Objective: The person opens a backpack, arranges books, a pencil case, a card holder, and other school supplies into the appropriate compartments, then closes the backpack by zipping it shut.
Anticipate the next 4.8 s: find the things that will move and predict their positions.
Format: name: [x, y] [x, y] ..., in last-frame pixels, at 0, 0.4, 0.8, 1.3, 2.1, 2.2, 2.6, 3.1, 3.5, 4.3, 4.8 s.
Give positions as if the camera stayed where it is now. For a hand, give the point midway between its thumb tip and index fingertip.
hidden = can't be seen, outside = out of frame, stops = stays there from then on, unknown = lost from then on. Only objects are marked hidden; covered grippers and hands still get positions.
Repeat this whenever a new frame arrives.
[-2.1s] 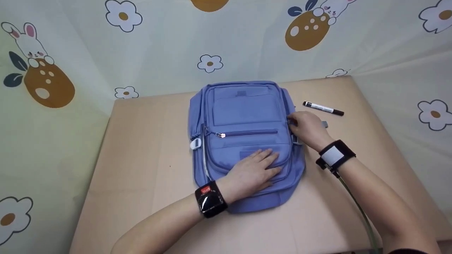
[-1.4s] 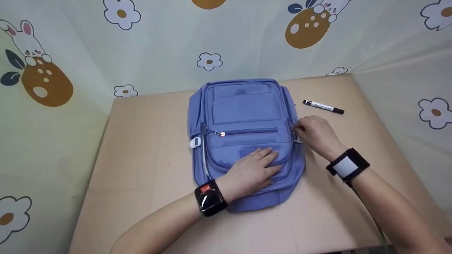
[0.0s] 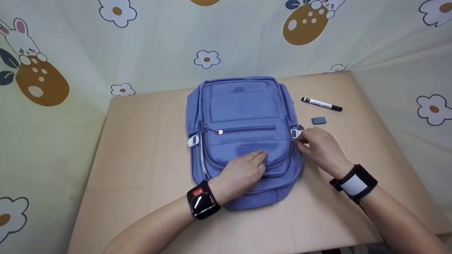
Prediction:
left hand: [256, 170] [258, 170] [253, 180] [237, 177] [238, 174] [238, 176] [222, 182] [215, 175] [218, 176] [225, 182] [239, 184]
right hand: [295, 145] [295, 166] [294, 166] [295, 167] [282, 185] [280, 185] [282, 183] [281, 184] [259, 185] [242, 186] [243, 184]

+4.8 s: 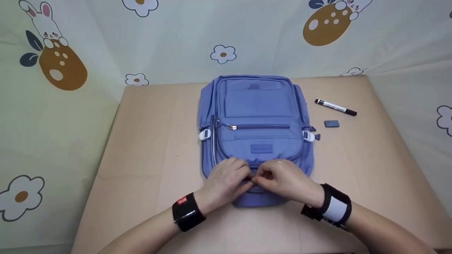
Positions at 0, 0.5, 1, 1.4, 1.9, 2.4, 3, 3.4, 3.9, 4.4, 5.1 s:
left hand: [248, 181] [242, 182] [241, 183] [229, 181] [218, 179] [218, 179] [217, 178] [212, 173] [205, 165] [208, 166] [205, 144]
right hand: [253, 181] [269, 180] [270, 178] [271, 176] [269, 177] [242, 179] [240, 174] [241, 174] [240, 175] [225, 173] [228, 171]

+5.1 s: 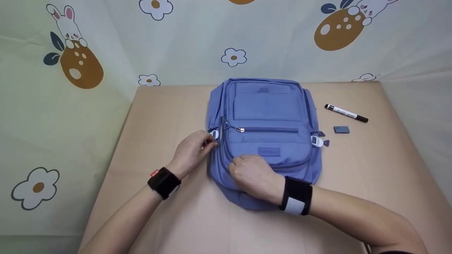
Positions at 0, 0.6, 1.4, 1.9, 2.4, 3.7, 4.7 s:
left hand: [213, 145] [213, 125] [214, 118] [216, 116] [240, 139] [237, 129] [289, 149]

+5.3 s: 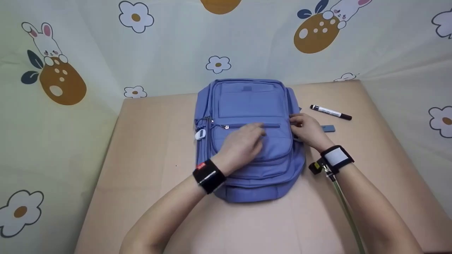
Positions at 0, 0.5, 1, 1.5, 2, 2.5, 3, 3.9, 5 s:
left hand: [258, 138] [207, 119] [206, 124] [207, 126] [205, 126] [202, 140] [204, 147] [204, 150] [230, 168]
right hand: [287, 126] [286, 126] [278, 110] [220, 121] [215, 123] [215, 123] [214, 124] [255, 164] [262, 163]

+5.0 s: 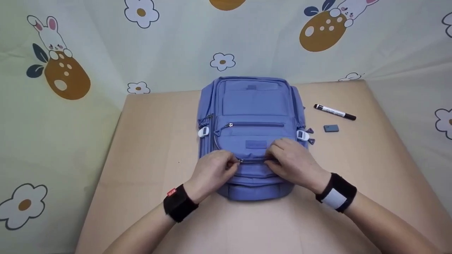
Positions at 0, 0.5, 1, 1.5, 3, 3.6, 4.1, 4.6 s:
left hand: [233, 166] [233, 166] [254, 167] [265, 168] [243, 160] [263, 160] stops
right hand: [266, 161] [290, 154] [287, 155] [287, 156] [295, 160] [298, 156] [298, 155] [301, 132]

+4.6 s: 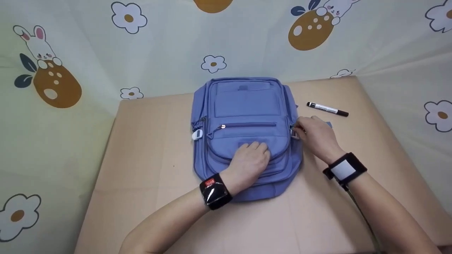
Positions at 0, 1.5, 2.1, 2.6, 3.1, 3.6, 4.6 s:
small blue eraser: [329, 124] [323, 125] [323, 128] [318, 123] [292, 136] [241, 135] [241, 135]
left hand: [258, 160] [226, 159] [228, 153] [228, 132] [226, 111] [224, 96] [223, 100]
right hand: [292, 131] [323, 126] [322, 130] [316, 126] [290, 138] [241, 137] [271, 140]

